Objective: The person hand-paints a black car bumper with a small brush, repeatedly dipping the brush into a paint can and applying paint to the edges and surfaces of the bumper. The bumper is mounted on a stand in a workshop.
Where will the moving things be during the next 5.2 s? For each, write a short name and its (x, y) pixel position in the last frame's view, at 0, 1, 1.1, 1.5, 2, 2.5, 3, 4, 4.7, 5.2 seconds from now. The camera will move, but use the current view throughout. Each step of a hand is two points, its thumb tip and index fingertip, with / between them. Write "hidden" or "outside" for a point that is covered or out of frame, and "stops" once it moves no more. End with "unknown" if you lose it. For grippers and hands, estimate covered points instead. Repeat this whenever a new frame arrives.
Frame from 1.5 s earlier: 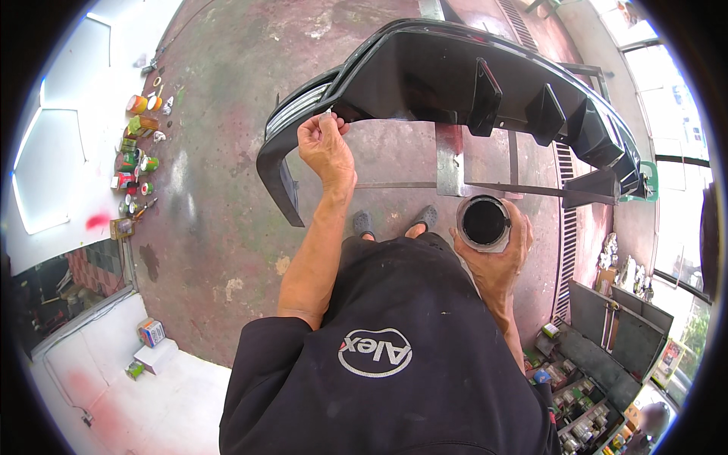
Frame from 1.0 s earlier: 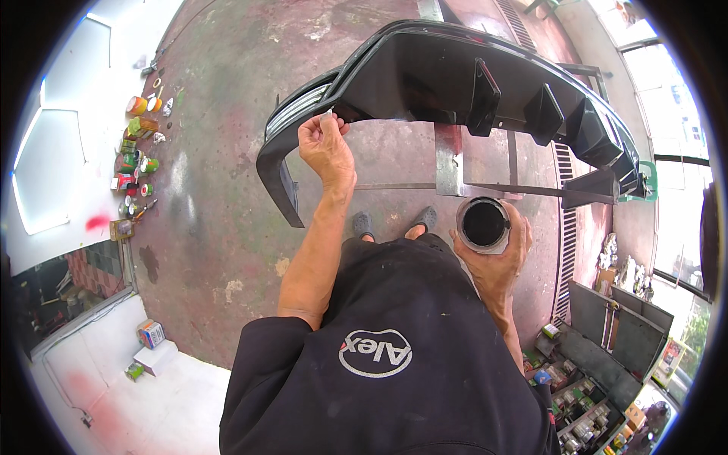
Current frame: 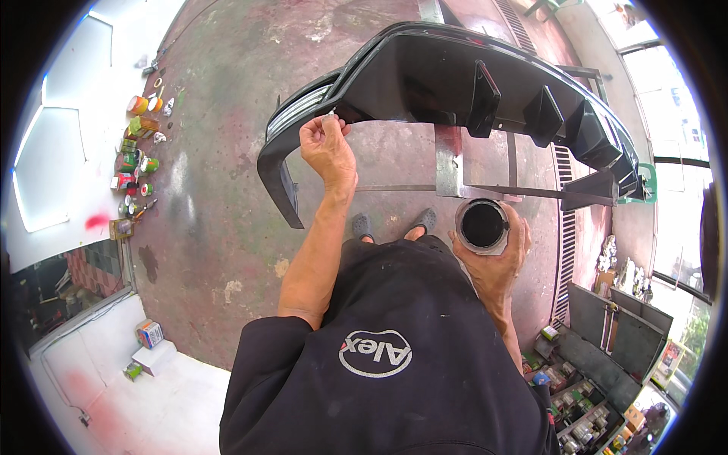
open can of black paint: (482, 225) (483, 225) (482, 225) (481, 227) (478, 226) (487, 209) (499, 186) (457, 199) (456, 202) (450, 194)
small touch-up brush: (331, 113) (330, 112) (329, 112) (330, 112) (329, 115) (312, 144) (294, 132) (380, 51) stops
left hand: (328, 115)/(327, 117) (328, 116)/(325, 118) (328, 115)/(325, 118) (327, 116)/(325, 118) (326, 119)/(324, 121) (308, 148)/(306, 149) (288, 136)/(286, 135) (375, 48)/(374, 51) (376, 51)/(375, 52) (369, 48)/(369, 51)
right hand: (456, 236)/(502, 204) (457, 238)/(503, 204) (456, 237)/(502, 205) (455, 237)/(501, 206) (454, 237)/(499, 204) (459, 226)/(505, 189) (468, 203)/(519, 163) (417, 198)/(492, 194) (416, 200)/(493, 198) (409, 189)/(484, 184)

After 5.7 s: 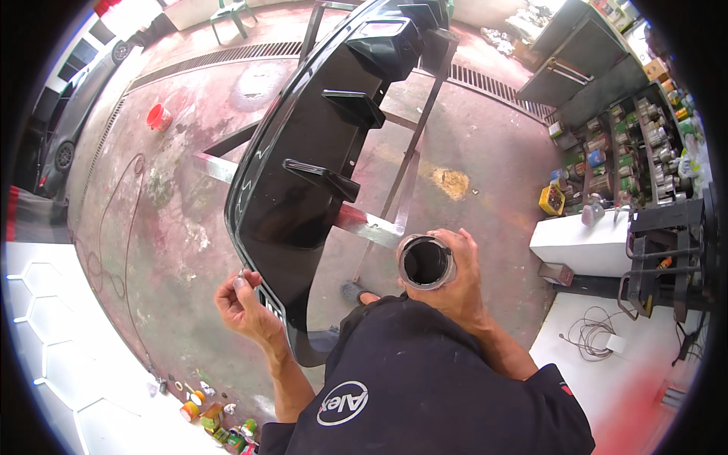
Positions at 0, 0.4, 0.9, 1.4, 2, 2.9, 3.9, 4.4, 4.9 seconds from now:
open can of black paint: (427, 262) (513, 238) (557, 208) (551, 153) (527, 78) (502, 31) outside outside outside
small touch-up brush: (242, 274) (442, 227) (556, 213) (544, 137) (522, 69) (496, 28) outside outside outside
left hand: (237, 280)/(237, 275) (431, 234)/(427, 229) (550, 218)/(555, 211) (548, 157)/(551, 152) (517, 73)/(518, 65) (497, 31)/(493, 28) outside outside outside
right hand: (408, 282)/(437, 233) (491, 256)/(517, 215) (545, 219)/(568, 192) (545, 161)/(559, 143) (520, 90)/(531, 65) (501, 42)/(498, 19) (468, 5)/outside outside outside

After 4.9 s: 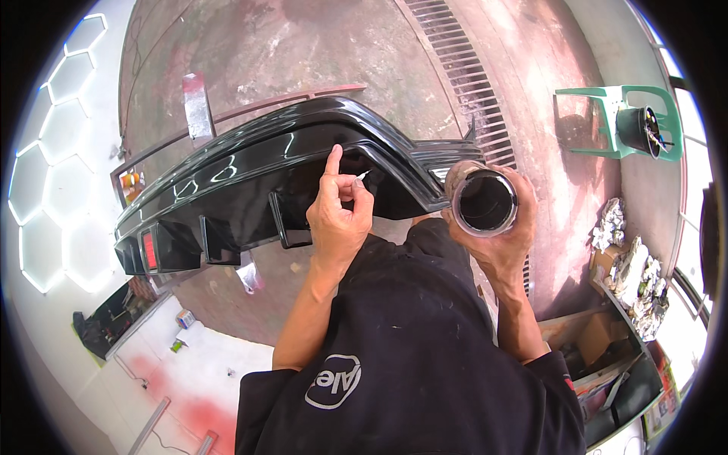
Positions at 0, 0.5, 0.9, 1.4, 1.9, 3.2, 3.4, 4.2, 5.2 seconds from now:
small touch-up brush: (362, 176) (363, 177) (354, 177) (340, 159) (367, 191) (339, 158) stops
left hand: (360, 184)/(352, 183) (364, 185)/(356, 184) (351, 183)/(344, 186) (339, 162)/(334, 167) (361, 200)/(351, 197) (340, 163)/(335, 167) stops

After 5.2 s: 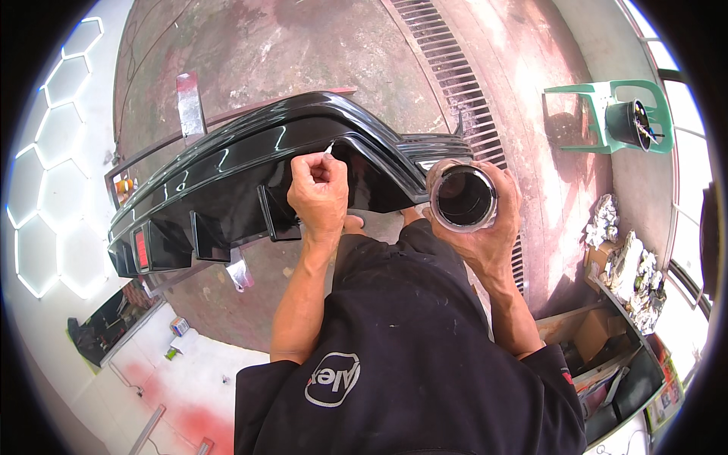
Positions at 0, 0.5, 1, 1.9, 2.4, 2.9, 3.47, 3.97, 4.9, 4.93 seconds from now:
open can of black paint: (462, 196) (461, 195) (460, 196) (460, 195) (457, 196) (453, 197) (422, 203) (422, 206) (438, 204) (438, 204)
small touch-up brush: (329, 149) (332, 149) (327, 150) (328, 151) (326, 151) (345, 177) (367, 207) (387, 236) (325, 155) (325, 155)
left hand: (330, 155)/(325, 160) (333, 155)/(326, 159) (328, 155)/(322, 161) (328, 155)/(324, 161) (326, 155)/(321, 161) (342, 186)/(336, 186) (395, 239)/(394, 236) (371, 246)/(371, 242) (325, 160)/(321, 163) (325, 159)/(320, 163)

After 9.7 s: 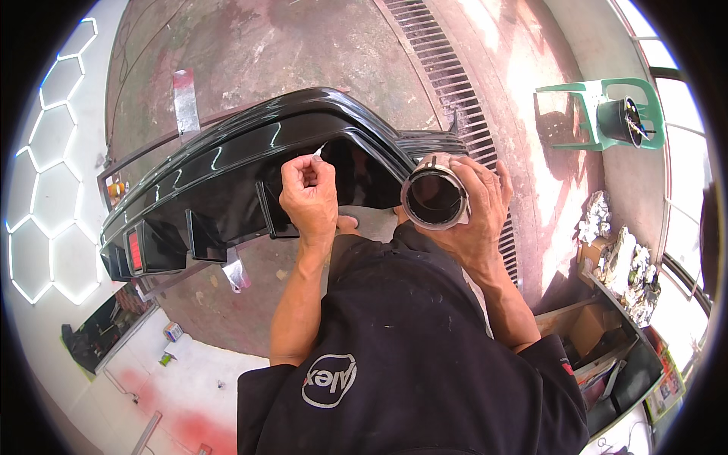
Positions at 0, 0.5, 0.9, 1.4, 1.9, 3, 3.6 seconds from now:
open can of black paint: (435, 193) (435, 194) (435, 194) (435, 194) (437, 193) (455, 186) (428, 230)
small touch-up brush: (317, 152) (317, 153) (317, 154) (317, 154) (325, 146) (357, 178) (334, 273)
left hand: (318, 157)/(314, 161) (318, 158)/(313, 161) (318, 158)/(313, 162) (319, 158)/(314, 161) (326, 152)/(321, 155) (356, 188)/(346, 187) (340, 263)/(334, 264)

